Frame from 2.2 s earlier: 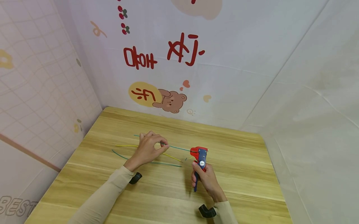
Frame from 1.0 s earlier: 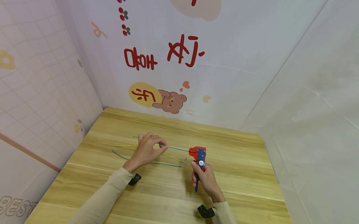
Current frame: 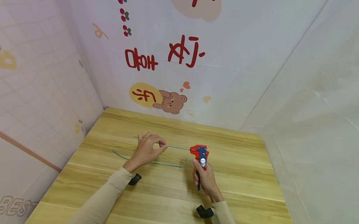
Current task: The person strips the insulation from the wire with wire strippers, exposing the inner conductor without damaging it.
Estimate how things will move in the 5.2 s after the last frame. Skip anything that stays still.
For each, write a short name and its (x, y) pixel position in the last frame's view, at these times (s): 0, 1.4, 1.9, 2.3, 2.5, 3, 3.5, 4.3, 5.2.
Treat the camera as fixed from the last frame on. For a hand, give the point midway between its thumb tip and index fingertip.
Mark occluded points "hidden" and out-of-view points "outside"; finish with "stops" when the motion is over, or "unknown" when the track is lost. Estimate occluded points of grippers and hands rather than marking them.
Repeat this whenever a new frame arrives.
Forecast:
red and blue wire stripper: (203, 161) (205, 161) (205, 161) (206, 162) (206, 163) (206, 163) (206, 164) (212, 163) (215, 163)
thin green wire: (167, 146) (164, 146) (164, 146) (164, 146) (164, 146) (164, 146) (163, 146) (161, 144) (159, 144)
right hand: (194, 169) (197, 169) (196, 168) (196, 169) (196, 169) (196, 169) (196, 170) (200, 168) (206, 168)

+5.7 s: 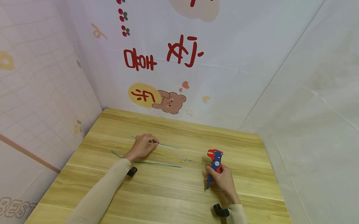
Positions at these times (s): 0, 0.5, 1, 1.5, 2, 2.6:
red and blue wire stripper: (217, 162) (218, 161) (222, 159) (225, 159) stops
right hand: (208, 168) (212, 169) (216, 167) (221, 167) (223, 166) (225, 165)

